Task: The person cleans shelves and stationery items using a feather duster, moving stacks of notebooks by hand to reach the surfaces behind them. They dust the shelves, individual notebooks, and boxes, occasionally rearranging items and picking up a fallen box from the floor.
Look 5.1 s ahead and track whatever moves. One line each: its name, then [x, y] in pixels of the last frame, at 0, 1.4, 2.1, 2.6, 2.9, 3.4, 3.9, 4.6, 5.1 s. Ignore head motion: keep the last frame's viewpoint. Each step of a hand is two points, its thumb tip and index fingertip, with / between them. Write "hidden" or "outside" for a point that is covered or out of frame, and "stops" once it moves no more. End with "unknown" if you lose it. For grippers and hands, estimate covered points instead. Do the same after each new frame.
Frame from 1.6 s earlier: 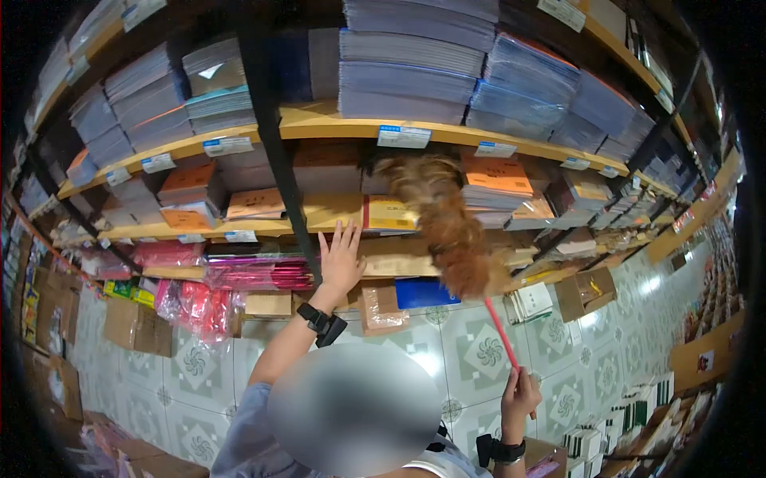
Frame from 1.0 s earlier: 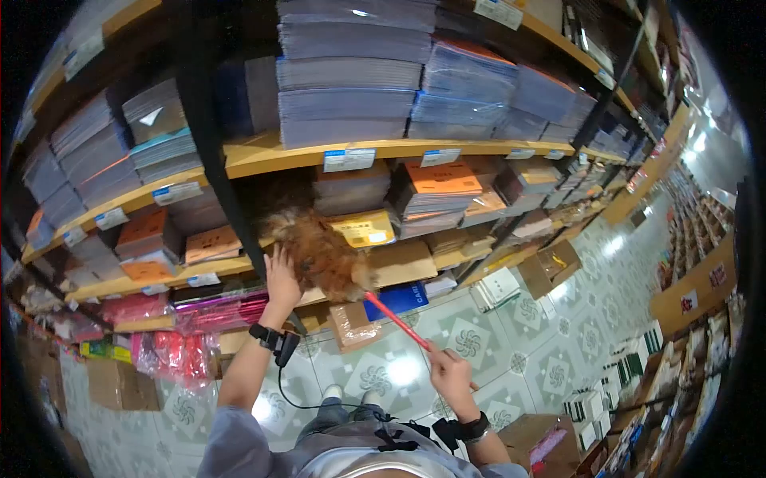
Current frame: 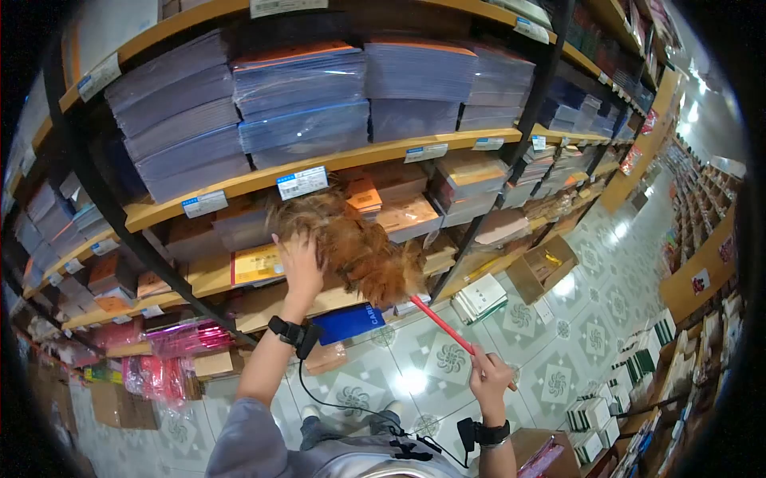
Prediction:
brown feather duster with red handle: [369, 261] [510, 219] [499, 256] [528, 142] [459, 146] [350, 170] [295, 151] [391, 175] [391, 130]
left hand: [320, 254]/[313, 227] [447, 254]/[441, 240] [450, 236]/[446, 228] [473, 111]/[468, 79] unknown
right hand: [478, 360]/[478, 347] [570, 326]/[572, 314] [592, 325]/[591, 322] [590, 275]/[588, 284] [567, 256]/[570, 257] [482, 128]/[487, 104] [419, 96]/[417, 71] [500, 93]/[498, 72] [496, 87]/[495, 71]

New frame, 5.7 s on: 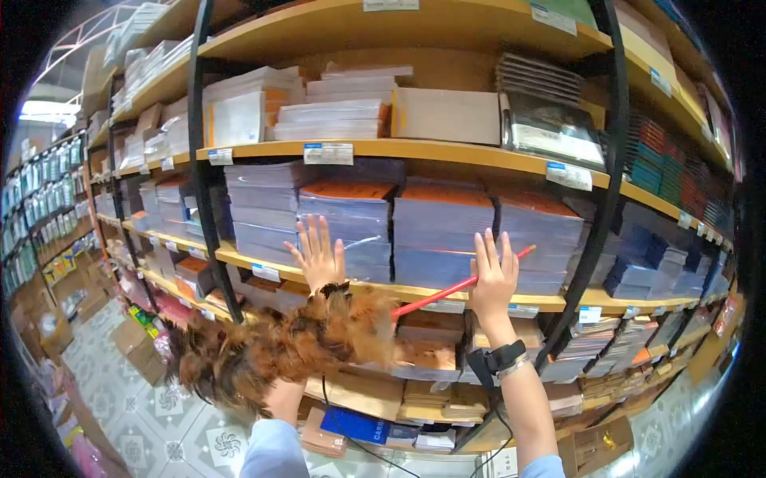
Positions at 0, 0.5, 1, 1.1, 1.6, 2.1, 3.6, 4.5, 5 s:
brown feather duster with red handle: [321, 336] [305, 286] [435, 238] [450, 224] [568, 245] [578, 346] [569, 181] [307, 281] [172, 242]
left hand: [339, 242]/[322, 217] [311, 226]/[293, 210] [337, 257]/[323, 235] [339, 251]/[313, 233] [339, 374]/[316, 358] [405, 373]/[414, 368] [327, 408]/[340, 407] [264, 401]/[296, 396] [217, 364]/[233, 368]
right hand: [477, 260]/[481, 237] [457, 266]/[464, 245] [605, 320]/[616, 317] [621, 323]/[628, 315] [682, 330]/[685, 328] [670, 439]/[681, 428] unknown

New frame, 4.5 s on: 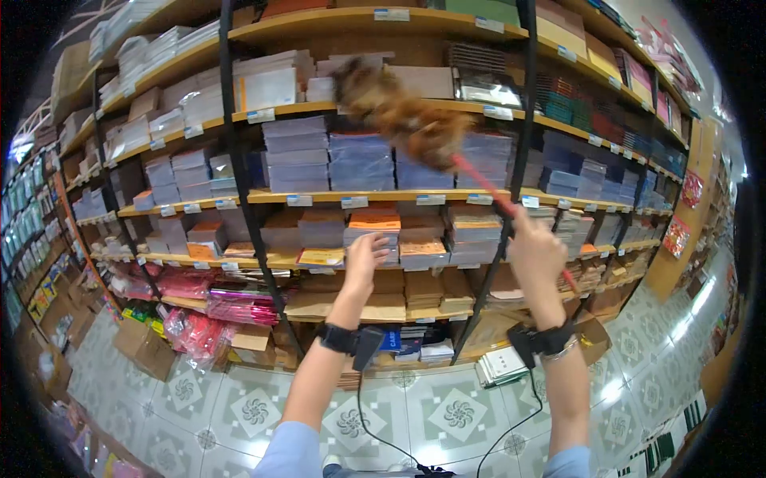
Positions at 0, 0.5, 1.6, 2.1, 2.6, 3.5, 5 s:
brown feather duster with red handle: [421, 131] [309, 143] [312, 127] [351, 80] [521, 133] [441, 131] [224, 17]
left hand: [369, 232]/[380, 233] [345, 208]/[353, 210] [324, 195]/[331, 203] [372, 115]/[376, 118] [518, 197]/[523, 207] [468, 212]/[475, 219] [264, 217]/[272, 221]
right hand: [525, 233]/[522, 208] [353, 288]/[358, 263] [313, 266]/[325, 243] [351, 176]/[354, 153] [505, 254]/[516, 234] [473, 264]/[480, 247] outside

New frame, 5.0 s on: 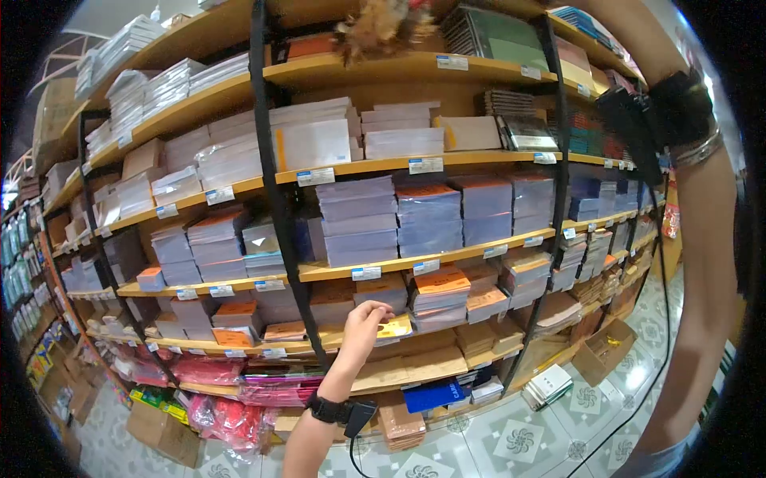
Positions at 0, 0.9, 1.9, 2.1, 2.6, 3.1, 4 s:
brown feather duster with red handle: [385, 26] [368, 23] [177, 344] [134, 310] [123, 289] [126, 286] [143, 224]
left hand: [382, 307]/[390, 310] [372, 251]/[390, 249] [251, 402]/[267, 408] [182, 368]/[192, 374] [149, 350]/[154, 354] [151, 343]/[155, 346] [161, 274]/[177, 270]
right hand: outside [571, 49]/[576, 41] [315, 452]/[304, 432] [226, 362]/[223, 348] [171, 193]/[179, 168] [169, 199]/[181, 176] [174, 325]/[178, 327]

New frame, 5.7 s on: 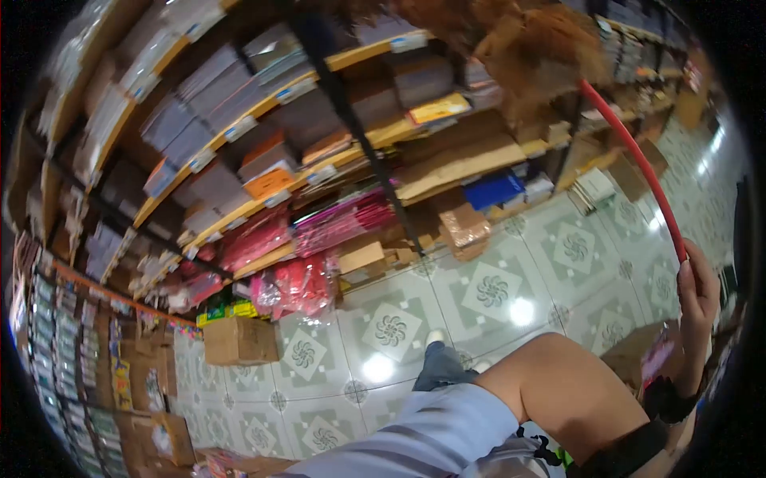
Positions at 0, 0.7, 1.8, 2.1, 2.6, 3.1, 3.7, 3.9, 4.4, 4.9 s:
brown feather duster with red handle: [536, 54] [566, 189] [530, 152] [527, 152] [464, 220] [467, 218] [517, 162] [515, 149] [558, 132] [578, 125]
right hand: [688, 273]/[687, 253] [662, 274]/[668, 279] [575, 212]/[572, 209] [560, 216]/[557, 217] [550, 259]/[549, 262] [549, 271]/[549, 272] [576, 221]/[575, 225] [566, 196]/[567, 199] [606, 173]/[607, 176] [611, 179]/[611, 184]

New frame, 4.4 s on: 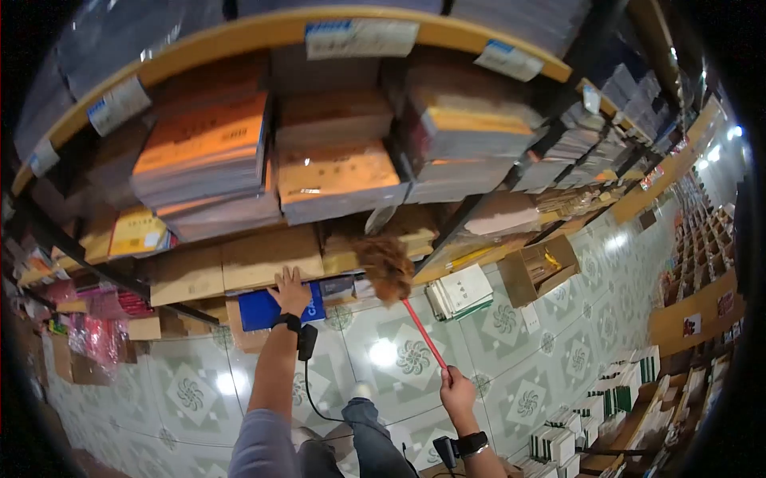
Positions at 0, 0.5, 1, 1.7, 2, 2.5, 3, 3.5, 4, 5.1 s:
brown feather duster with red handle: [388, 270] [432, 269] [284, 282] [278, 313] [317, 309] [364, 321] [496, 337] [556, 247] [543, 235] [551, 277]
left hand: [306, 286]/[293, 266] [250, 345]/[237, 332] [168, 378]/[176, 375] [165, 358]/[176, 351] [167, 362]/[179, 357] [203, 359]/[214, 351] [380, 337]/[388, 336] [482, 279]/[477, 267] [485, 249]/[480, 232] [499, 274]/[490, 267]
right hand: [442, 372]/[444, 372] [448, 381]/[446, 382] [358, 379]/[362, 380] [356, 426]/[364, 427] [355, 422]/[361, 422] [433, 444]/[436, 443] [552, 437]/[549, 440] [576, 344]/[572, 344] [572, 313]/[570, 314] [616, 327]/[617, 330]

